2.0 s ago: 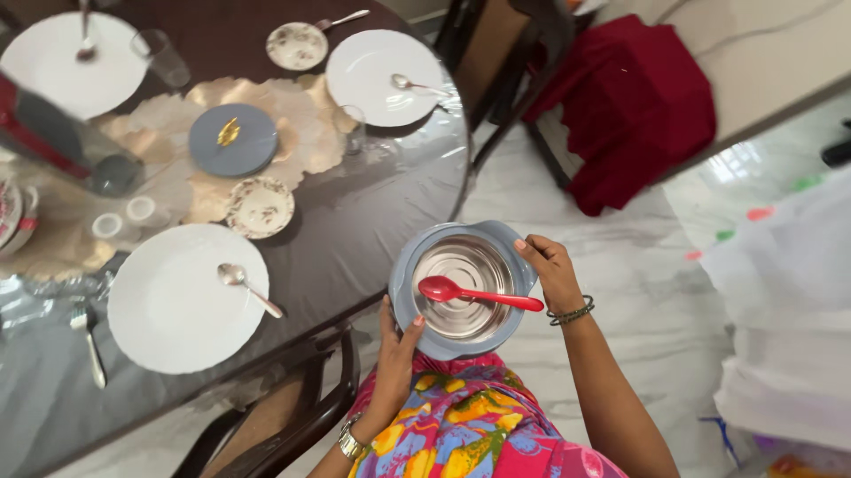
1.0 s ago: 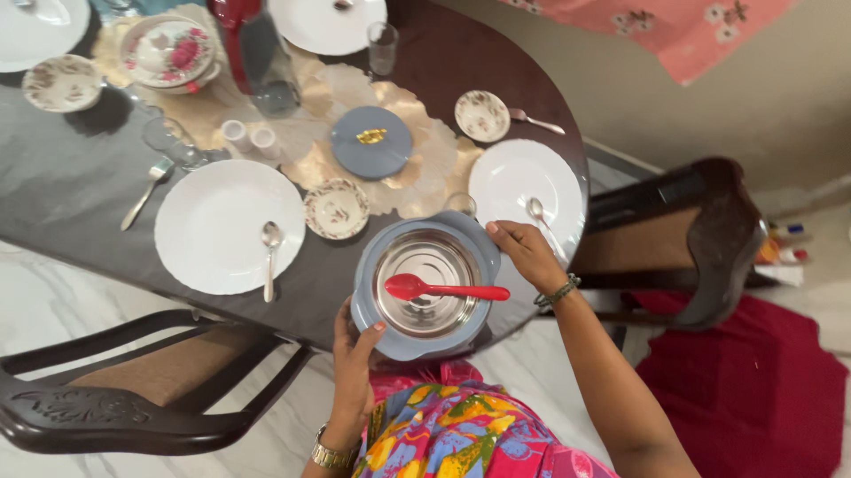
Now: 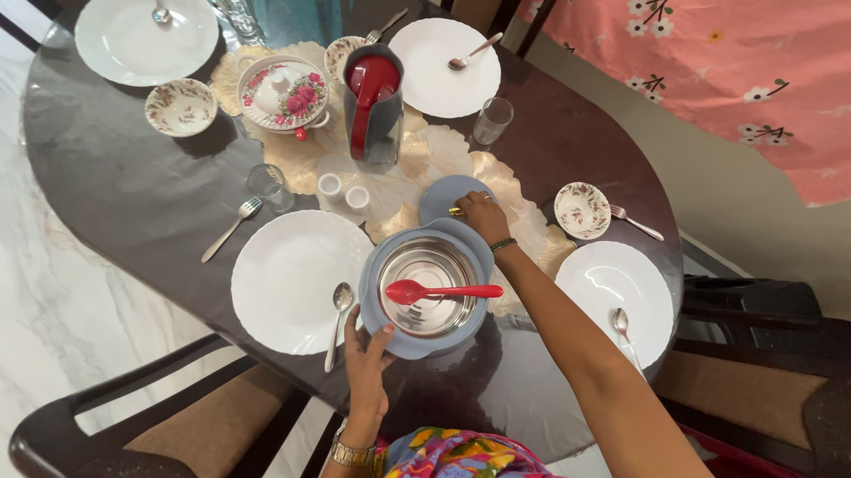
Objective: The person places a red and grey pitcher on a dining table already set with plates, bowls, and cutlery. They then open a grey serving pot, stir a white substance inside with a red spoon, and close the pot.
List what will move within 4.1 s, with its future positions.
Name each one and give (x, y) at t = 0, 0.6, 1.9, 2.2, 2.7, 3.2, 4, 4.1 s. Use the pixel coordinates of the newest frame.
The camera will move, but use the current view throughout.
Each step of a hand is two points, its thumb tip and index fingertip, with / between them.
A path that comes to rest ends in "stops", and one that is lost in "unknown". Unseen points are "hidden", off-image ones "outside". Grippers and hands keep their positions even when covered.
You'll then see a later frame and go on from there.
grey serving pot with steel interior: (427, 288) (431, 269) (451, 206) (451, 206) (453, 210) (455, 209) (461, 202) (461, 202)
grey lid with gold handle: (456, 207) (458, 204) (484, 173) (478, 176) (468, 182) (462, 185) stops
red serving spoon: (441, 291) (447, 272) (432, 191) hidden hidden hidden hidden hidden
left hand: (385, 326)/(361, 307) (392, 305)/(368, 287) (429, 197)/(405, 190) (427, 197)/(404, 191) (420, 199)/(404, 195) (416, 195)/(405, 195) (438, 191)/(413, 170) (450, 192)/(431, 171)
right hand: (460, 214)/(456, 206) (460, 216)/(456, 205) (497, 176)/(483, 166) (487, 178)/(474, 172) (476, 182)/(466, 177) (470, 185)/(459, 179) (470, 186)/(456, 173) (478, 183)/(464, 171)

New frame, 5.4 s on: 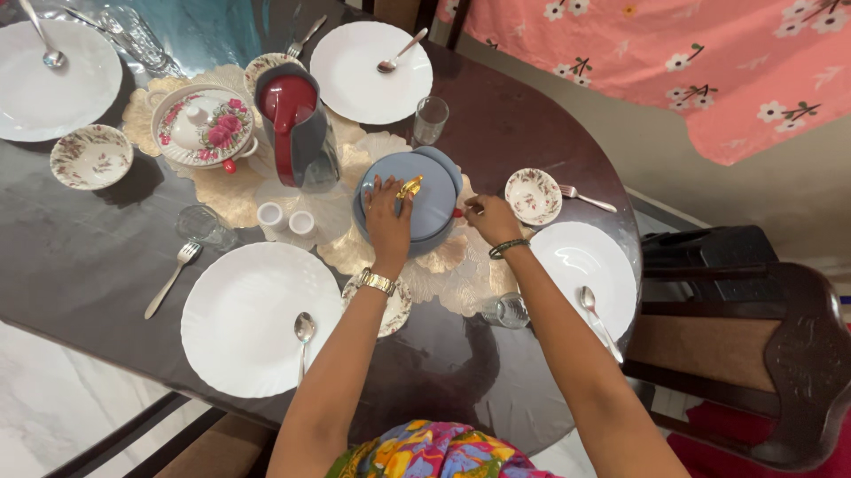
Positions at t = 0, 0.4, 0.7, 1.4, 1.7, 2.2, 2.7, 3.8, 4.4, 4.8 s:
left hand: (408, 194)/(402, 182) (431, 245)/(431, 228) (456, 310)/(466, 295) (465, 420)/(463, 373) (470, 418)/(466, 372) (470, 417)/(468, 371) (473, 401)/(467, 361) (550, 413)/(542, 358) (579, 404)/(575, 347) (593, 381)/(573, 343)
right hand: (467, 212)/(468, 203) (504, 248)/(501, 240) (489, 357)/(484, 346) (534, 421)/(534, 379) (529, 417)/(530, 376) (530, 417)/(530, 376) (538, 412)/(537, 375) (546, 393)/(549, 354) (581, 380)/(586, 339) (603, 384)/(600, 352)

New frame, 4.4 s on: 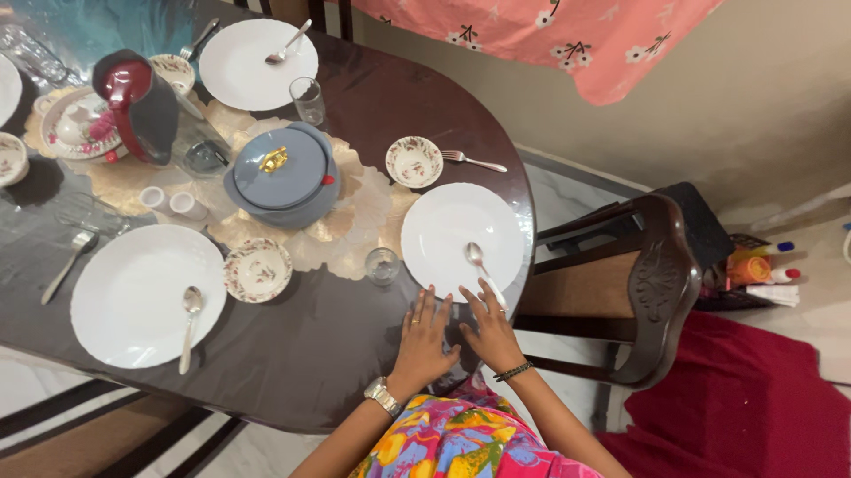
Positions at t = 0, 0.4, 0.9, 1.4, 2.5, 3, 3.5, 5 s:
left hand: (457, 350)/(447, 296) (475, 330)/(455, 295) (450, 332)/(431, 298) (468, 335)/(450, 288) (493, 318)/(486, 297) (350, 269)/(303, 242) (310, 268)/(304, 254) (280, 167)/(279, 154)
right hand: (462, 330)/(462, 289) (485, 332)/(480, 302) (484, 303)/(482, 283) (494, 298)/(494, 282) (510, 301)/(514, 289) (412, 267)/(416, 233) (345, 249)/(336, 240) (343, 184)/(346, 178)

